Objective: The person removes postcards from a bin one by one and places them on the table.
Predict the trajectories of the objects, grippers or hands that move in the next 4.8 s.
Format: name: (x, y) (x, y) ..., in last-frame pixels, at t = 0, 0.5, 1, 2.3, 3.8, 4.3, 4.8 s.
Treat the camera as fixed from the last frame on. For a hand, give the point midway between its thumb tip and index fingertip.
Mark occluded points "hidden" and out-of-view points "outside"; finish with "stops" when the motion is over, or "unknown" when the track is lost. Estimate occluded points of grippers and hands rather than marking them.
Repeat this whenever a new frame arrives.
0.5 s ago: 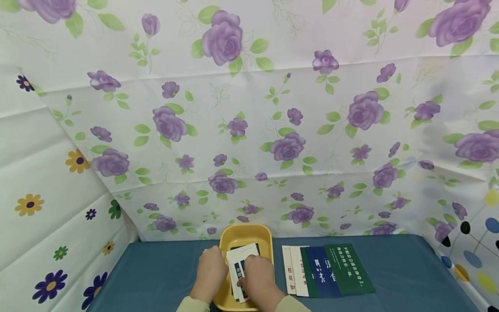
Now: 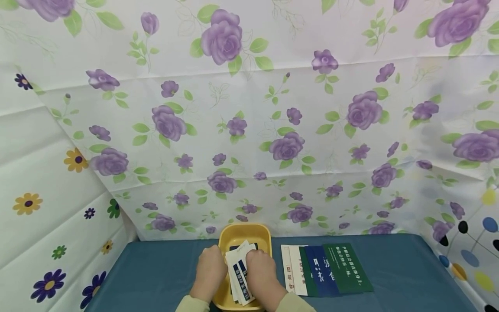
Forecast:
white postcard with blue text bars: (242, 274) (245, 274) (246, 268) (295, 241) (366, 264) (362, 264) (360, 265)
right hand: (248, 264) (248, 263) (251, 260) (298, 235) (367, 260) (363, 260) (361, 262)

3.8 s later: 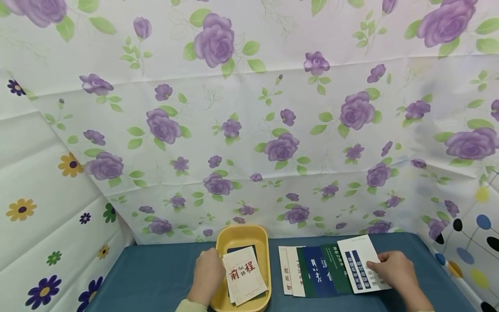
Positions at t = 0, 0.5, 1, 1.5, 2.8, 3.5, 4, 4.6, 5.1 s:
white postcard with blue text bars: (363, 263) (359, 264) (357, 265) (355, 266) (352, 267) (357, 267) stops
right hand: (365, 260) (360, 260) (359, 261) (358, 263) (341, 247) (268, 241) (239, 258) (240, 272) (238, 277)

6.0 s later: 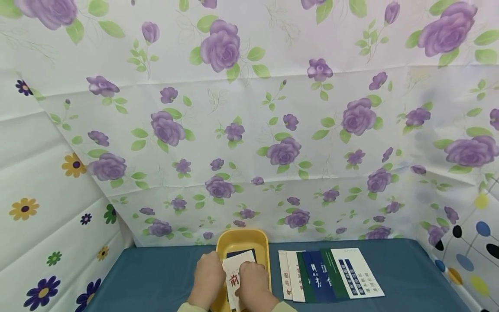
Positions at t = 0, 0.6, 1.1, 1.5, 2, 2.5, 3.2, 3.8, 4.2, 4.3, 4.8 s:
cream postcard with red characters: (238, 278) (239, 281) (240, 281) (240, 271) (244, 267) (266, 253) (297, 241) (323, 238) (346, 237) (353, 238) (371, 251)
right hand: (238, 281) (245, 274) (245, 273) (245, 265) (252, 260) (270, 249) (300, 235) (327, 233) (350, 233) (356, 235) (374, 246)

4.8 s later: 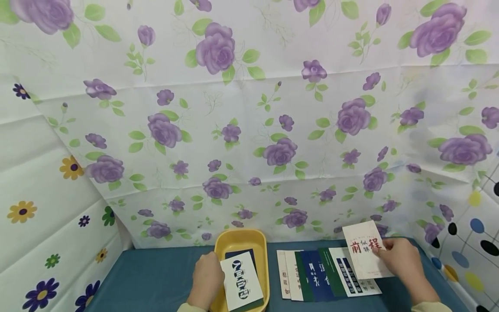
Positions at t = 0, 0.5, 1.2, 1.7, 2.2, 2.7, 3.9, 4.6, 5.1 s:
cream postcard with red characters: (368, 250) (366, 265) (361, 271) stops
right hand: (371, 244) (367, 259) (363, 268) (364, 268) (363, 269) (363, 267) (275, 246) (239, 268) (233, 282)

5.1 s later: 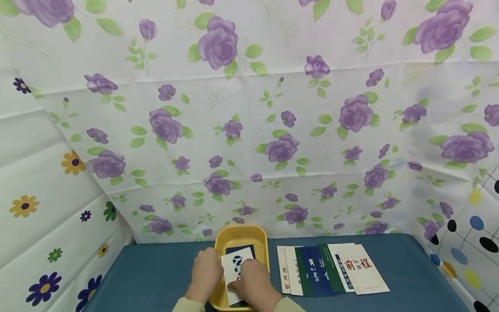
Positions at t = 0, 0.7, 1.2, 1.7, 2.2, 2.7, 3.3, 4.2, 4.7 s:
white postcard with blue circled characters: (237, 275) (236, 275) (238, 275) (237, 275) (237, 273) (238, 267) (249, 249) (272, 233) (284, 230)
green postcard with large white characters: hidden hidden hidden hidden hidden hidden (253, 284) (250, 272) (248, 266)
right hand: (234, 278) (237, 280) (243, 276) (243, 272) (242, 269) (243, 263) (255, 248) (278, 232) (291, 231)

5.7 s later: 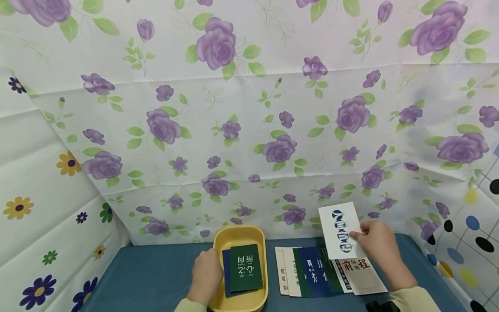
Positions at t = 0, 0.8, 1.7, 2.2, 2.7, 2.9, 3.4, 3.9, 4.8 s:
white postcard with blue circled characters: (342, 231) (365, 260) (365, 265) stops
right hand: (350, 234) (368, 259) (370, 265) (370, 266) unknown

